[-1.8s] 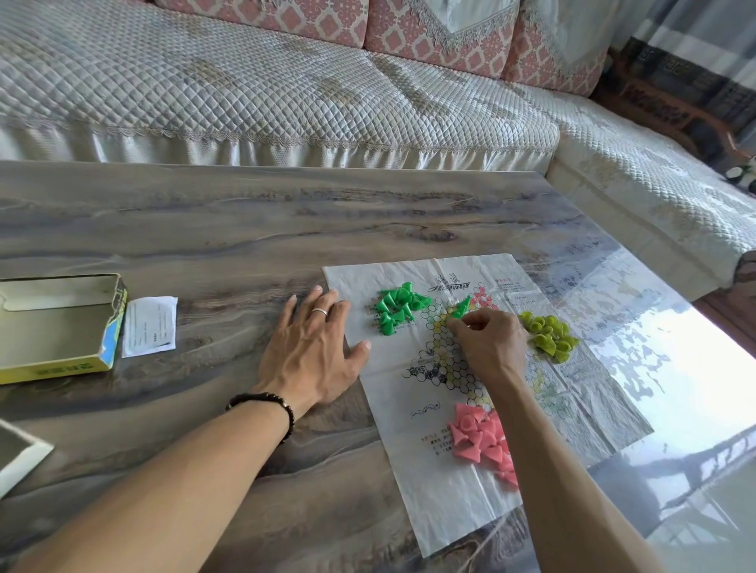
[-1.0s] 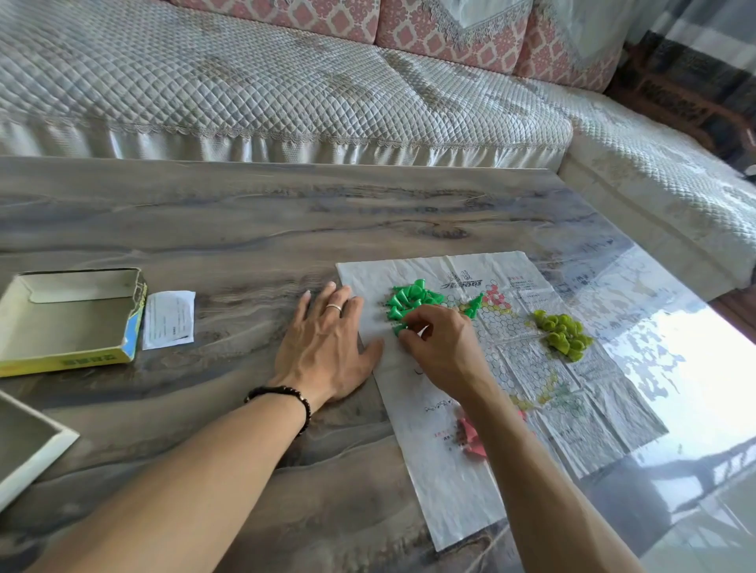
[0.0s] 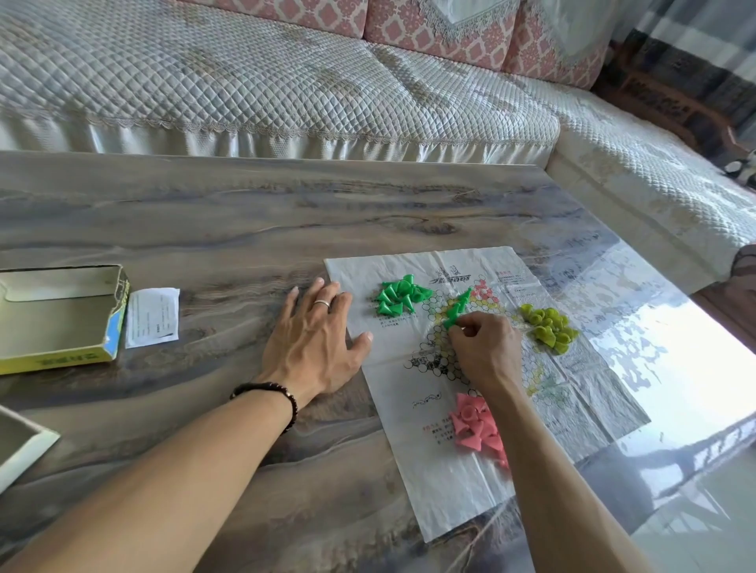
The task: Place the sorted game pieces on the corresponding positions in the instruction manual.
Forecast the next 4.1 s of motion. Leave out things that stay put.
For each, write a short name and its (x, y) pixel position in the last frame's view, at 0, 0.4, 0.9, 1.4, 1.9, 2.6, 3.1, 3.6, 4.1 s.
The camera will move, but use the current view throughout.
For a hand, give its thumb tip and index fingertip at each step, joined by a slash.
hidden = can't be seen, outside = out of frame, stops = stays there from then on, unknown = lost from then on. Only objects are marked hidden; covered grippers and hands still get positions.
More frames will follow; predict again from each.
green cone game piece: hidden hidden (408, 301) (459, 295) (440, 333) stops
green cone game piece: hidden hidden hidden hidden hidden hidden (400, 302) (392, 301) (458, 283)
right hand: (454, 327)/(452, 321) (451, 323)/(453, 319) (419, 303)/(403, 290) (453, 295)/(462, 280) (447, 335)/(440, 323) (435, 324)/(444, 327) (405, 301)/(404, 298) (403, 301)/(388, 299) (473, 274)/(465, 272)

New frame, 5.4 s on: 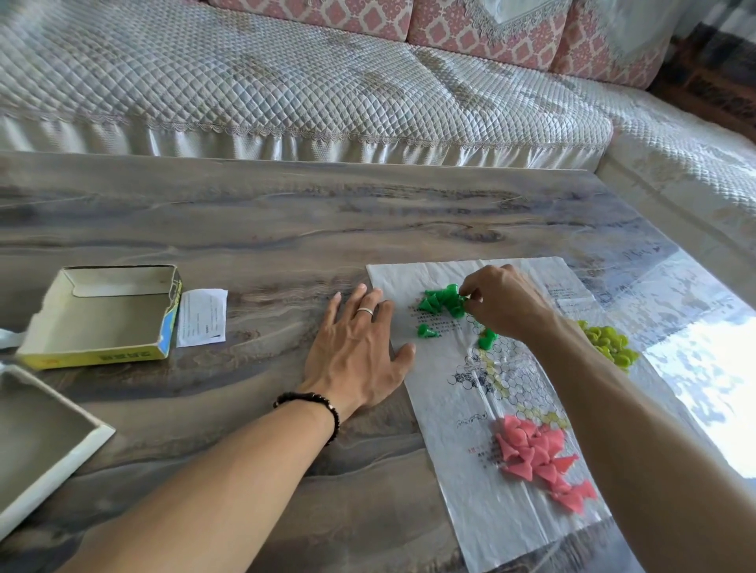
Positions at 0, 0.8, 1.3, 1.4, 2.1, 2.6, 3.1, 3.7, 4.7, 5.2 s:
green cone game piece: (465, 300) (498, 301) (490, 318) stops
green cone game piece: hidden (464, 292) (464, 292) (464, 292) (462, 294) (504, 280) (492, 310) (481, 323) stops
green cone game piece: (426, 332) (426, 332) (426, 332) (426, 332) (426, 332) (426, 332) (426, 332) (426, 332) (479, 302) (478, 327)
right hand: (467, 303)/(460, 290) (505, 295)/(497, 293) (498, 306)/(489, 305) (496, 306)/(488, 304) (461, 283)/(462, 282) (498, 286)/(507, 273) (503, 303)/(496, 304) (487, 317)/(485, 315) (486, 299)/(474, 294) (488, 315)/(480, 319)

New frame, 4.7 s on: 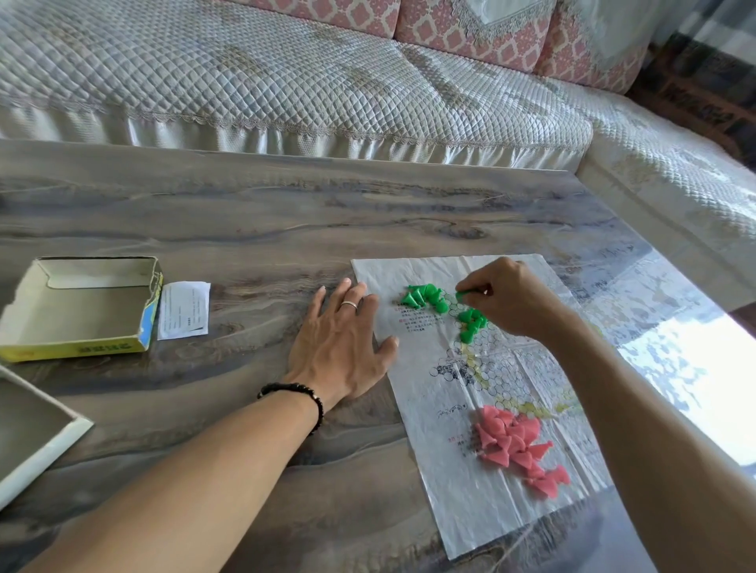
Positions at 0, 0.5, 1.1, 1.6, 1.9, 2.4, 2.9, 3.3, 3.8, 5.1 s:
green cone game piece: (461, 297) (460, 321) stops
green cone game piece: (441, 306) (441, 306) (441, 306) (456, 270) (471, 280) (470, 297) stops
green cone game piece: hidden hidden hidden hidden hidden hidden (425, 298) (426, 296) (467, 296) (460, 305)
green cone game piece: hidden hidden hidden hidden hidden hidden hidden hidden (425, 286) (457, 264)
right hand: (468, 293)/(456, 289) (469, 309)/(461, 313) (434, 295)/(442, 296) (457, 275)/(448, 266) (468, 265)/(468, 267) (483, 282)/(471, 287) (458, 268)/(451, 274) (439, 285)/(429, 288) (477, 282)/(471, 283) (460, 263)/(451, 262)

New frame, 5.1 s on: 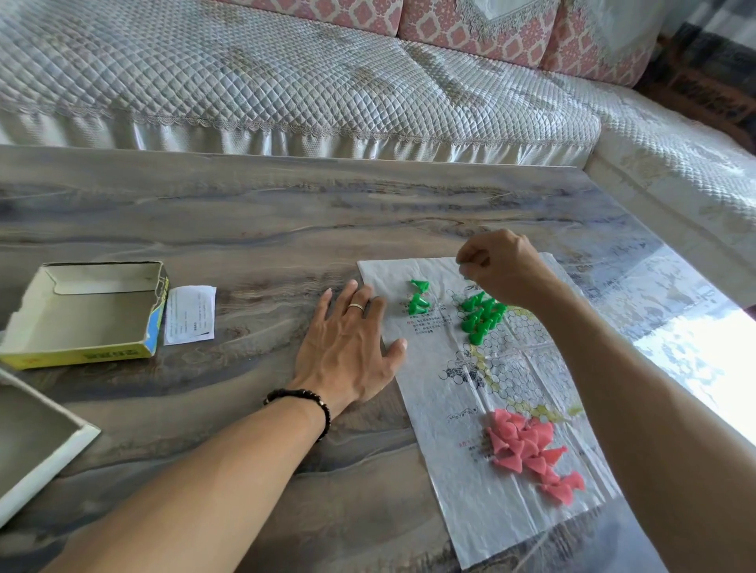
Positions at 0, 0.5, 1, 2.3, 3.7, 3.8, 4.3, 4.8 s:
green cone game piece: (465, 265) (467, 299) (462, 312) stops
green cone game piece: (421, 286) (421, 286) (421, 286) (469, 281) hidden hidden (465, 295) (465, 295)
green cone game piece: (421, 301) (421, 301) (421, 301) (421, 301) (420, 284) (426, 269) (457, 275) (458, 299)
right hand: (468, 264)/(460, 262) (478, 292)/(467, 293) (469, 305)/(460, 304) (487, 270)/(473, 276) (423, 286)/(413, 288) (431, 271)/(422, 268) (470, 269)/(455, 273) (474, 284)/(461, 294)

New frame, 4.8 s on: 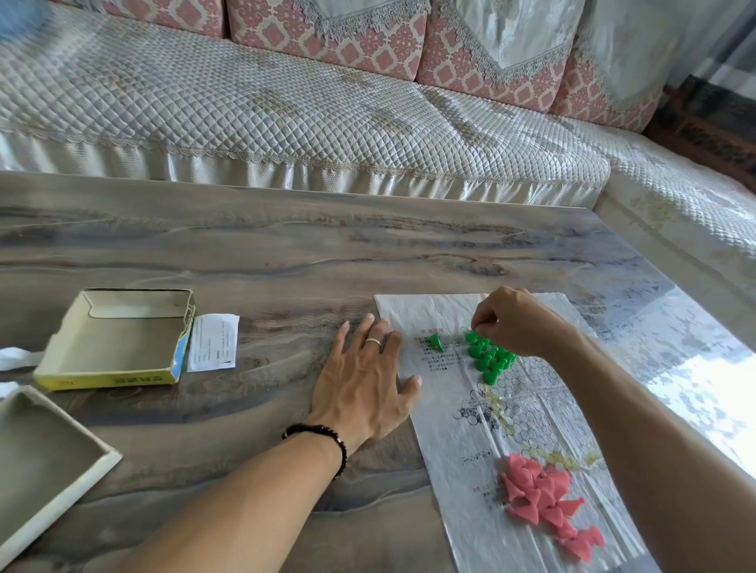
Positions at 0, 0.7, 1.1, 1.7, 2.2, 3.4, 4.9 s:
green cone game piece: (435, 341) (435, 340) (458, 306) (469, 317) (466, 329) stops
left hand: (418, 369)/(397, 324) (417, 368)/(399, 326) (418, 370)/(398, 323) (418, 368)/(399, 323) (418, 368)/(399, 323) (445, 410)/(423, 346) (499, 495)/(467, 411)
right hand: (488, 322)/(475, 332) (433, 338)/(427, 334) (459, 302)/(450, 307) (480, 309)/(470, 314) (484, 319)/(478, 329) (540, 446)/(527, 437) (518, 434)/(518, 430)

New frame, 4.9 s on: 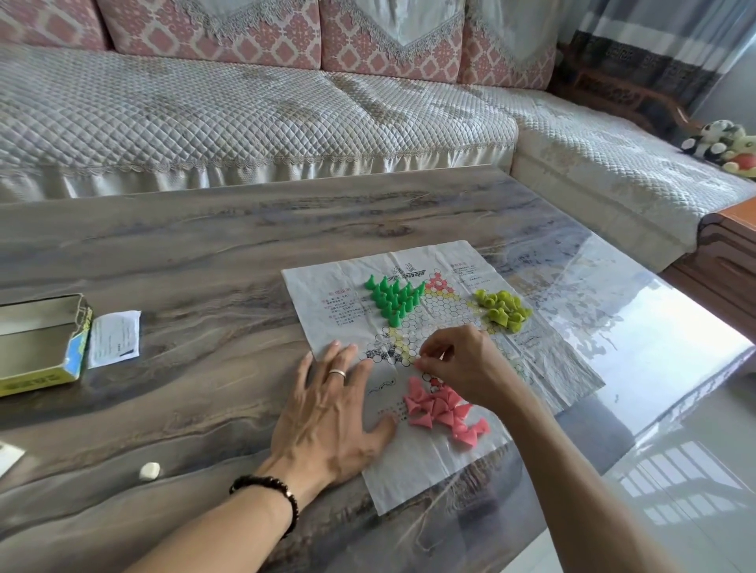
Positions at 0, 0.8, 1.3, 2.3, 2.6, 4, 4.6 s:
pink cone game piece: hidden (438, 347) (453, 346) (435, 364) stops
pink cone game piece: hidden hidden hidden (451, 393) (448, 391) (450, 365) (450, 365)
right hand: (418, 361)/(418, 358) (434, 347)/(436, 348) (449, 345)/(457, 336) (448, 369)/(449, 370) (456, 383)/(445, 379) (448, 366)/(459, 341) (448, 393)/(447, 392)

